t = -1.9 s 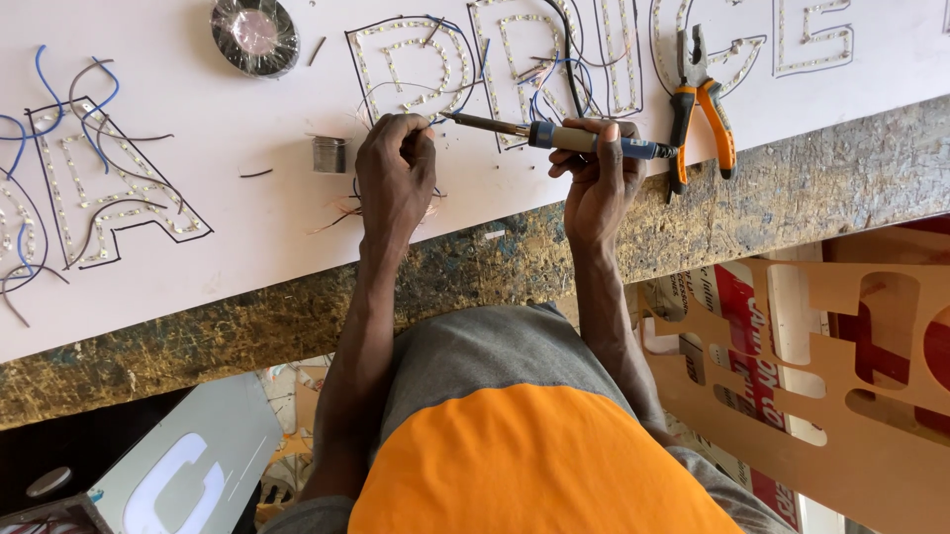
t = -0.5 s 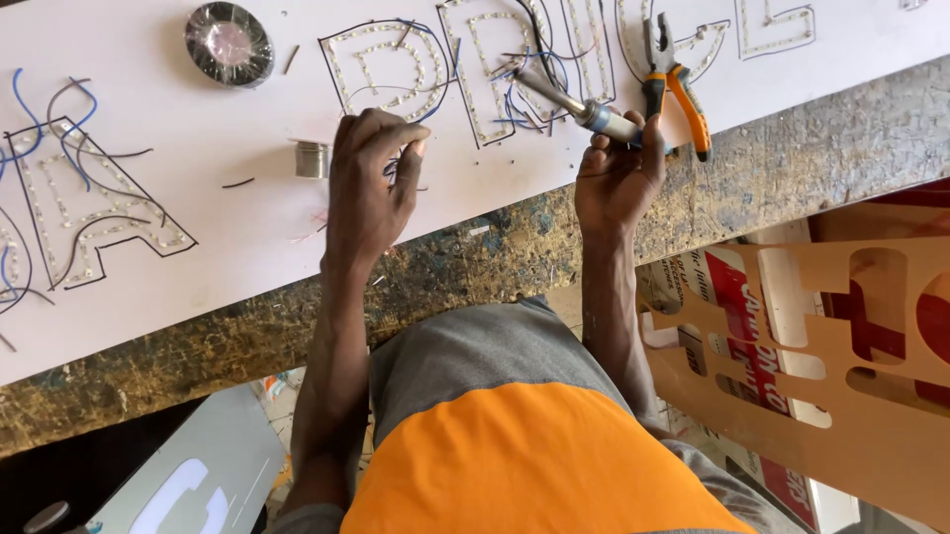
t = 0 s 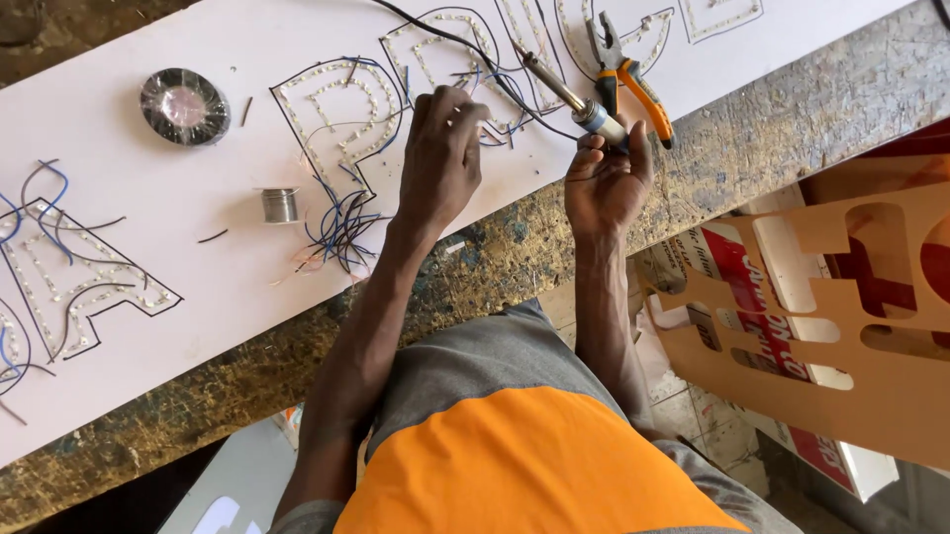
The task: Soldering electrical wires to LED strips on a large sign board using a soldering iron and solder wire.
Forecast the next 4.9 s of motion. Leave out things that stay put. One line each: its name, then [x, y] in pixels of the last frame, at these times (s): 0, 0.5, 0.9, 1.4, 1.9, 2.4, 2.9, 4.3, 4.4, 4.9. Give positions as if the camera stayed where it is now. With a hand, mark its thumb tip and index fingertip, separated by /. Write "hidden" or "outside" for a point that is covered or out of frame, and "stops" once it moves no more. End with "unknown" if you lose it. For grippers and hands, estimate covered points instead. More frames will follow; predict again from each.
blue and grey soldering iron: [588, 114] [591, 117] [593, 119] [579, 113] [517, 141] [488, 149] stops
left hand: [459, 136]/[482, 119] [480, 163]/[485, 161] [491, 150]/[497, 146] [327, 152]/[335, 136] [366, 167]/[365, 166] [362, 160]/[365, 166] [361, 164]/[362, 163] stops
right hand: [642, 129]/[617, 115] [641, 135]/[619, 121] [642, 135]/[620, 122] [634, 124]/[611, 117] [582, 132]/[554, 127] [537, 136]/[519, 139] [530, 140]/[512, 141] stops

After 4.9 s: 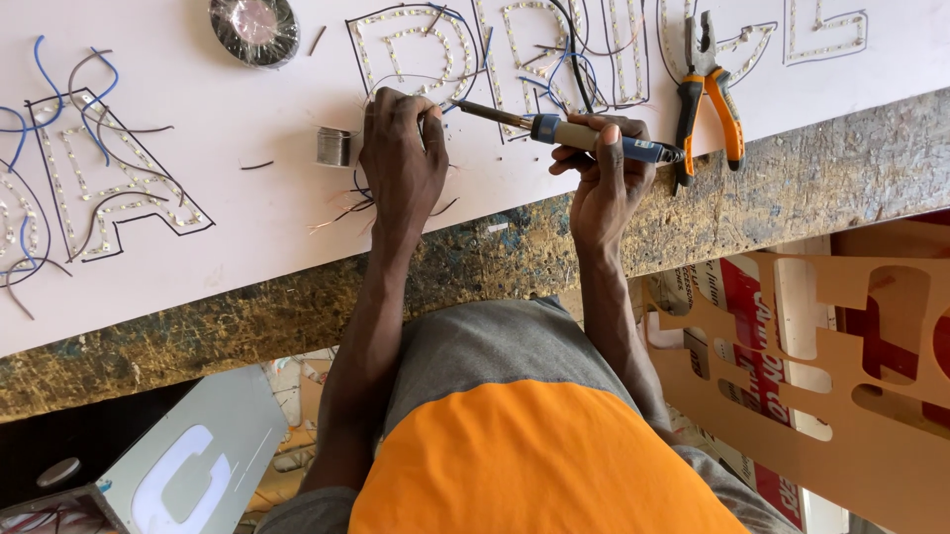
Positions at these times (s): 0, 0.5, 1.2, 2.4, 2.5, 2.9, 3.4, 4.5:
blue and grey soldering iron: [563, 132] [564, 131] [590, 129] [659, 127] [660, 127] [670, 122] [643, 121] [572, 130]
left hand: [427, 112]/[429, 114] [433, 113]/[433, 116] [407, 140]/[411, 148] [525, 127]/[530, 117] [545, 100]/[548, 96] [593, 82]/[588, 73] [440, 127]/[448, 124] [434, 120]/[434, 120]
right hand: [611, 132]/[591, 126] [612, 131]/[592, 128] [659, 130]/[631, 125] [716, 149]/[693, 141] [718, 149]/[692, 137] [722, 147]/[699, 134] [708, 135]/[682, 123] [628, 125]/[604, 127]

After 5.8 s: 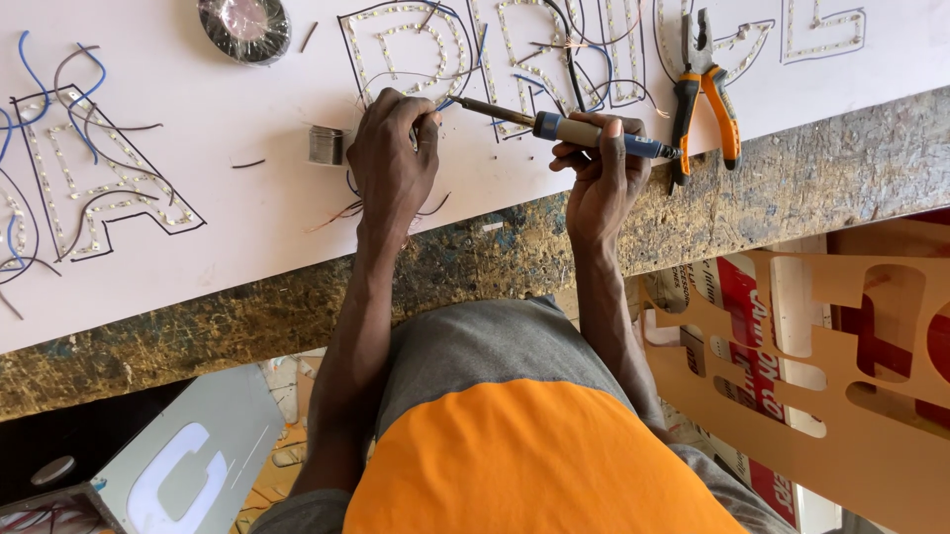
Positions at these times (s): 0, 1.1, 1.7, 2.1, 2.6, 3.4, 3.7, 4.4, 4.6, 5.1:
blue and grey soldering iron: [564, 129] [581, 127] [591, 136] [652, 126] [667, 120] [636, 118] [627, 125] [626, 125] stops
left hand: [432, 115]/[432, 113] [431, 123]/[429, 122] [391, 174]/[404, 165] [521, 138]/[529, 134] [611, 70]/[607, 88] [459, 139]/[487, 137] [475, 134]/[495, 132] [430, 116]/[437, 119] [430, 101]/[435, 88] [422, 87]/[449, 90]
right hand: [616, 127]/[590, 126] [642, 129]/[603, 122] [661, 140]/[632, 135] [702, 147]/[680, 135] [714, 145]/[695, 133] [689, 134]/[664, 123] [684, 142]/[660, 130] [681, 141]/[655, 133] stops

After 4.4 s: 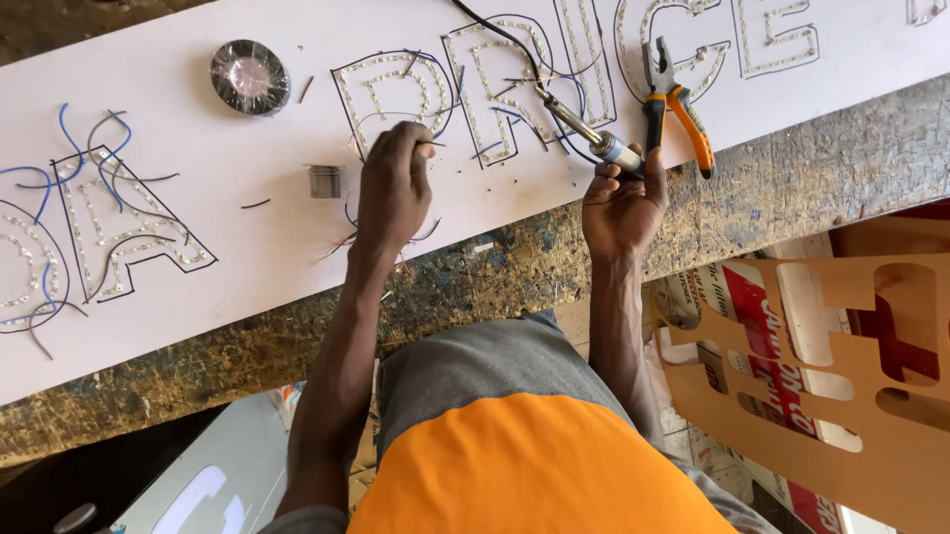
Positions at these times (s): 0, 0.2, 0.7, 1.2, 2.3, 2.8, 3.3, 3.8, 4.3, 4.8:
blue and grey soldering iron: [604, 144] [595, 142] [598, 143] [595, 139] [589, 139] [583, 141] [573, 148] [547, 161] stops
left hand: [421, 148]/[428, 150] [421, 135]/[424, 123] [414, 124]/[438, 125] [417, 130]/[429, 132] [399, 145]/[406, 134] [408, 187]/[405, 175] [385, 147]/[385, 152] [403, 154]/[404, 158] [407, 154]/[408, 157] [413, 152]/[409, 159]
right hand: [657, 155]/[632, 149] [648, 152]/[624, 145] [650, 152]/[626, 146] [649, 149]/[626, 141] [645, 146]/[621, 142] [643, 150]/[616, 143] [632, 149]/[607, 145] [606, 153]/[574, 154] stops

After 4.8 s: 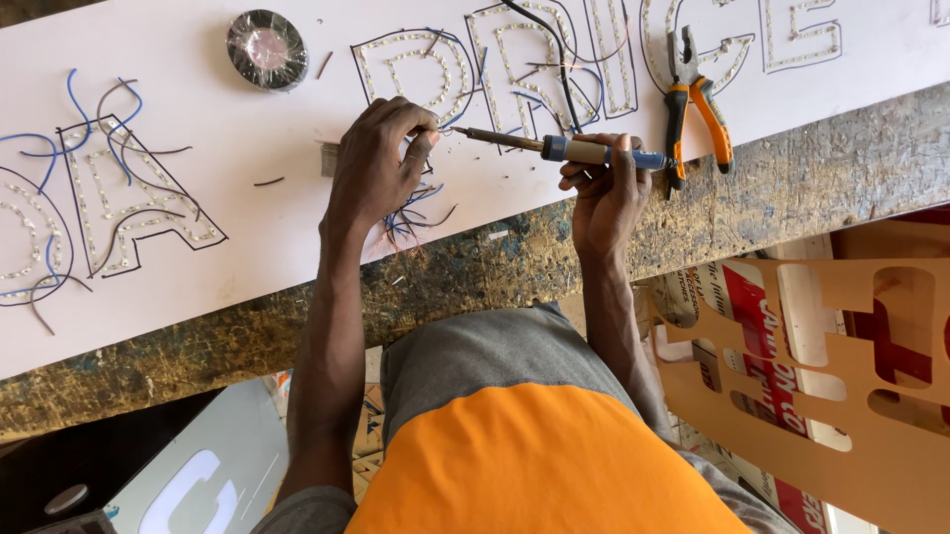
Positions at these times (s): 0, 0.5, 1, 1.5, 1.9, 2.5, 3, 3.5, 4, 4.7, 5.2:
blue and grey soldering iron: [564, 148] [566, 151] [565, 152] [566, 154] [564, 153] [563, 151] [573, 148] [580, 148] [612, 167] [697, 121] [710, 105]
short blue wire piece: hidden hidden hidden hidden hidden hidden hidden hidden [403, 181] [594, 122] [548, 138]
left hand: [433, 132]/[428, 140] [432, 135]/[430, 139] [434, 136]/[431, 140] [434, 140]/[431, 145] [435, 137]/[430, 143] [436, 135]/[429, 142] [429, 142]/[426, 148] [391, 189]/[396, 188] [397, 191]/[405, 179] [579, 130]/[583, 118] [537, 153]/[539, 147]
right hand: [625, 142]/[592, 142] [625, 143]/[595, 144] [626, 144]/[593, 144] [627, 144]/[594, 146] [625, 145]/[591, 145] [623, 145]/[590, 145] [636, 144]/[601, 144] [649, 149]/[621, 144] [671, 157]/[649, 159] [762, 119]/[731, 118] [770, 93]/[743, 95]

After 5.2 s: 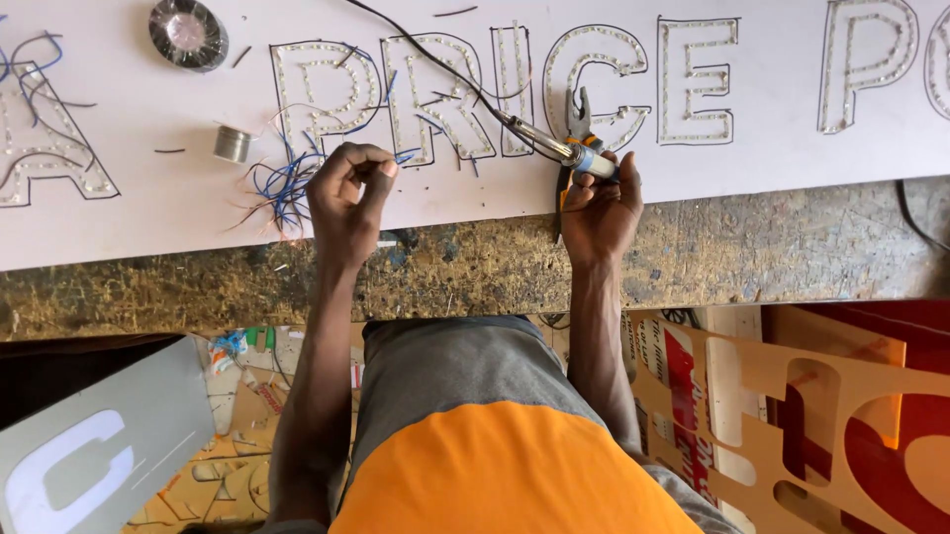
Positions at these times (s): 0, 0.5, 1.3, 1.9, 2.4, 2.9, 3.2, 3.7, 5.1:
blue and grey soldering iron: [580, 159] [541, 156] [498, 156] [459, 158] [432, 156] [428, 155] stops
short blue wire piece: [402, 154] [337, 154] [273, 128] [327, 144] [328, 138] stops
left hand: [390, 166]/[392, 160] [304, 156]/[310, 150] [263, 128]/[249, 124] [316, 150]/[312, 151] stops
right hand: [632, 158]/[608, 155] [594, 156]/[572, 155] [546, 157]/[524, 152] [514, 157]/[489, 152] [481, 153]/[460, 151] [476, 154]/[455, 150] [476, 155]/[455, 152] [474, 153]/[454, 151] [467, 153]/[453, 150]

